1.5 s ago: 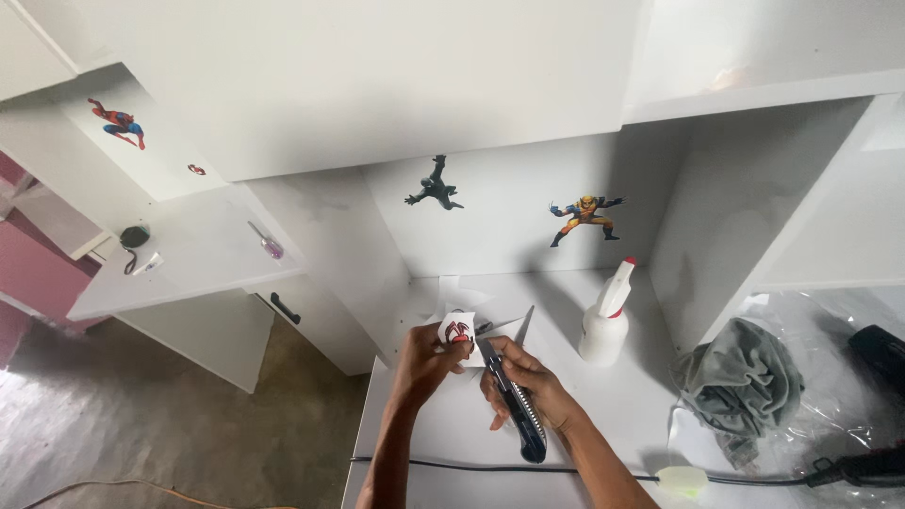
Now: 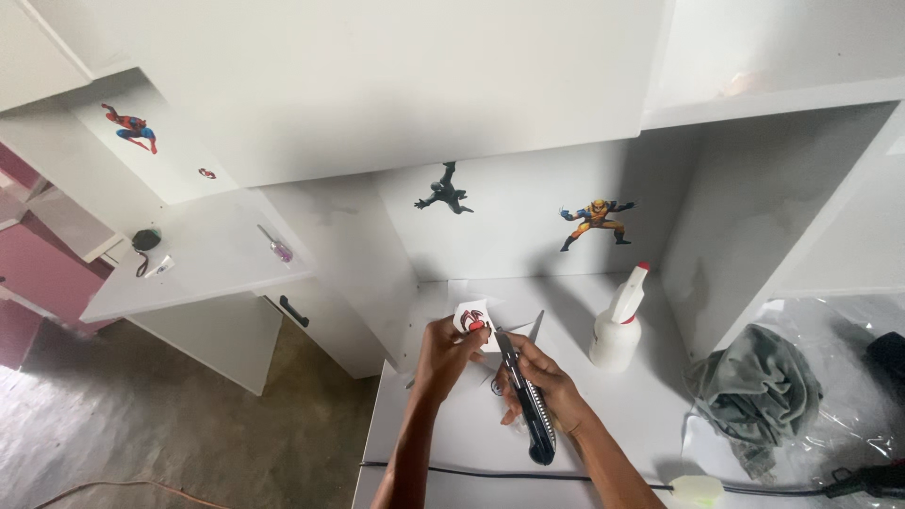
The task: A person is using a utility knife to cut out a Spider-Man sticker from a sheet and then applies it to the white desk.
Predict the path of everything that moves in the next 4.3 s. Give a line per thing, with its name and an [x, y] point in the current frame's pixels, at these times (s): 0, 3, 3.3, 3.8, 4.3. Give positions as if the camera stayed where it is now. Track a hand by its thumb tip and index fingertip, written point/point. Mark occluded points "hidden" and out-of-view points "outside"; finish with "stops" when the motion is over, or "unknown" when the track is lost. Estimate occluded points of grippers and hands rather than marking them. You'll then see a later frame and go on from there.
red Spider-Man sticker on white backing: [474, 322] [490, 319] [499, 314] [478, 309] [491, 315]
black and silver utility knife: [526, 399] [531, 397] [536, 397] [527, 345] [576, 359]
left hand: [487, 338]/[488, 346] [389, 448]/[392, 409] [513, 349]/[510, 353] [492, 336]/[492, 330] [492, 345]/[494, 342]
right hand: [519, 367]/[495, 345] [524, 364]/[506, 344] [531, 360]/[518, 346] [519, 359]/[523, 325] [532, 372]/[511, 328]

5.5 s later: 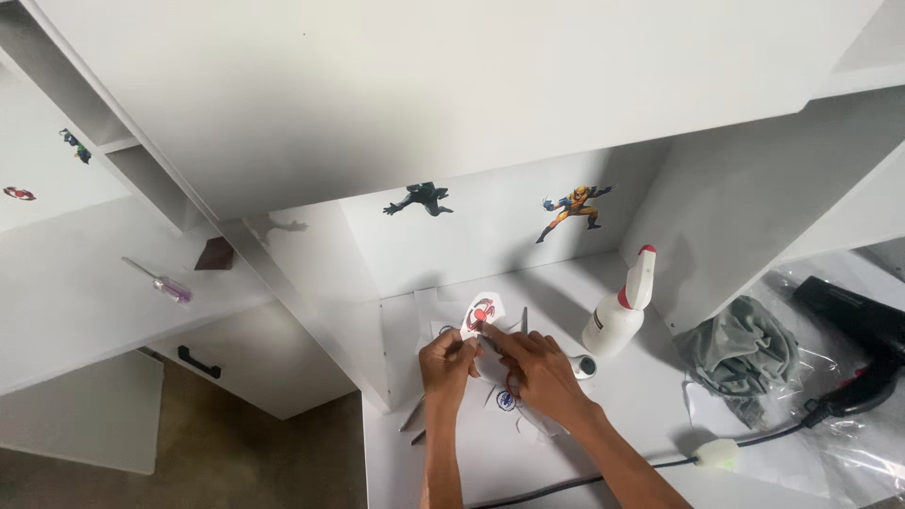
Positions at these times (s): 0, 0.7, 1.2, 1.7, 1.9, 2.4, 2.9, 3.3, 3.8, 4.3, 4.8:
right hand: [504, 363]/[485, 342] [508, 367]/[485, 333] [510, 367]/[484, 331] [511, 366]/[485, 333] [508, 367]/[484, 330] [507, 365]/[484, 333] [513, 375]/[483, 331] [507, 369]/[482, 331] [518, 375]/[482, 333] [501, 363]/[481, 333] [504, 366]/[483, 328]

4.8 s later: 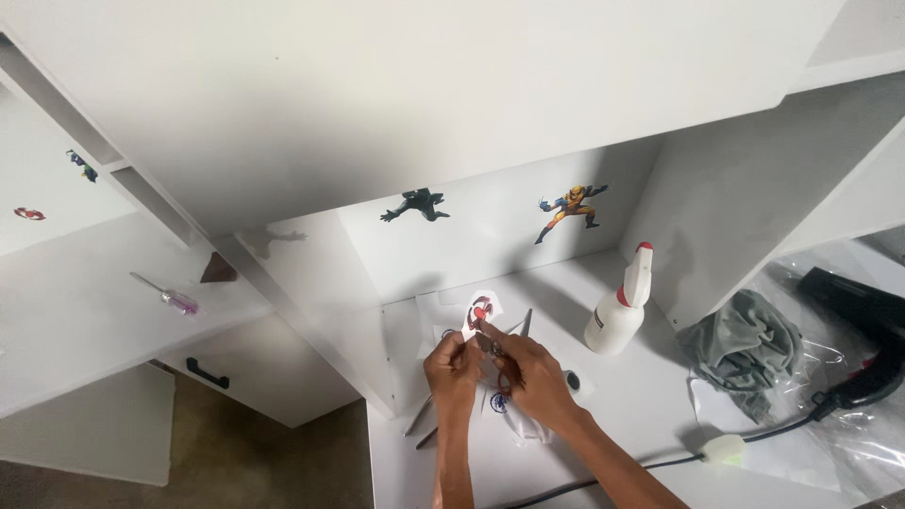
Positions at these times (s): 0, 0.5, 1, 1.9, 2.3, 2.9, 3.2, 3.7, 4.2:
red Spider-Man sticker on white backing: [481, 312] [481, 312] [479, 319] [471, 339] [476, 329] [481, 325] [481, 323] [465, 328] [473, 351]
black and silver utility knife: [568, 380] [571, 381] [570, 387] [528, 385] [504, 357] [571, 399] [569, 400] [543, 379] [586, 390]
left hand: [474, 346]/[473, 363] [477, 348]/[471, 371] [472, 348]/[466, 371] [472, 345]/[475, 358] [471, 345]/[478, 349] [471, 346]/[464, 334] [467, 343]/[448, 349] [447, 338]/[446, 331] [455, 353]/[462, 343]
right hand: [507, 369]/[485, 332] [514, 371]/[491, 330] [509, 371]/[488, 330] [503, 367]/[481, 348] [505, 373]/[481, 335] [510, 375]/[487, 338] [504, 377]/[488, 338] [521, 381]/[513, 331] [520, 358]/[530, 346]

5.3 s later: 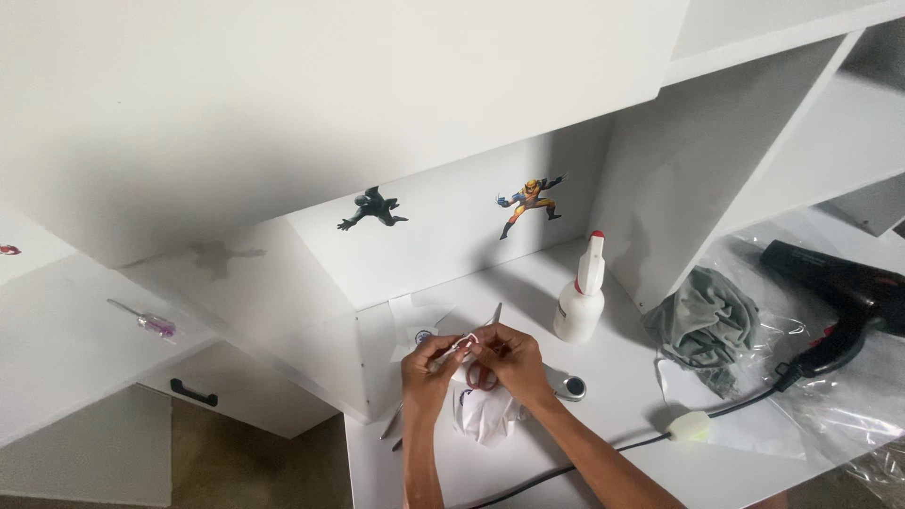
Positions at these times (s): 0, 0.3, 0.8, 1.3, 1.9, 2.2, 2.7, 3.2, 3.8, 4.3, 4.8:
red Spider-Man sticker on white backing: [461, 346] [457, 347] [451, 349] [450, 343] [438, 275] [430, 271] [435, 272] stops
left hand: [467, 356]/[465, 346] [461, 355]/[462, 348] [451, 351]/[454, 357] [441, 341]/[447, 349] [426, 306]/[422, 297] [433, 285]/[422, 283] [442, 281]/[439, 287] [442, 282]/[442, 293] [448, 281]/[446, 296] [436, 284]/[437, 296] [444, 278]/[443, 288]
right hand: [471, 352]/[475, 355] [469, 357]/[475, 364] [463, 359]/[468, 365] [462, 346]/[464, 360] [443, 278]/[446, 284] [430, 269]/[433, 273] [437, 276]/[440, 281] [445, 283]/[451, 279] [461, 308]/[465, 279] [456, 322]/[458, 278] [447, 331]/[456, 277]

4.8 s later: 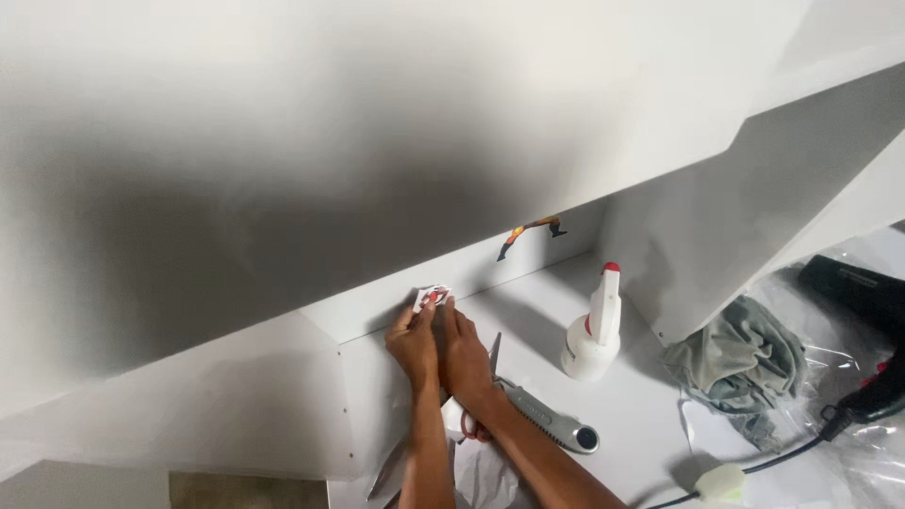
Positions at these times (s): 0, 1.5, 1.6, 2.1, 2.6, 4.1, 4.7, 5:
red Spider-Man sticker on white backing: [433, 297] [449, 289] [449, 290] [449, 287] [450, 287] [462, 281] stops
left hand: [436, 304]/[435, 315] [452, 300]/[446, 306] [455, 299]/[451, 304] [454, 299]/[449, 302] [451, 297]/[445, 302] [470, 291]/[463, 290] [469, 298]/[470, 303] [471, 298]/[472, 304]
right hand: [442, 361]/[450, 301] [444, 345]/[471, 291] [450, 345]/[470, 291] [449, 345]/[454, 300] [452, 344]/[466, 292] [476, 285]/[477, 289] [481, 287]/[478, 284] [481, 279]/[480, 279]

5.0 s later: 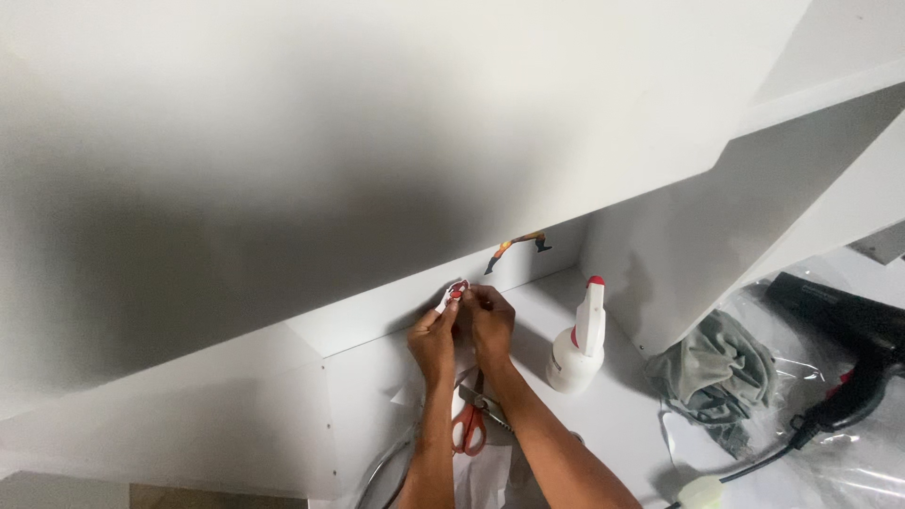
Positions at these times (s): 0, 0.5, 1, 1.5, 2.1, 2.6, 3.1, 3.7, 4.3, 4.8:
left hand: [457, 311]/[458, 317] [455, 305]/[456, 309] [451, 306]/[449, 305] [451, 301]/[449, 301] [453, 304]/[451, 306] [450, 302]/[454, 308] [454, 304]/[456, 309] [453, 304]/[450, 307] [449, 299]/[450, 302] [447, 304]/[450, 310]

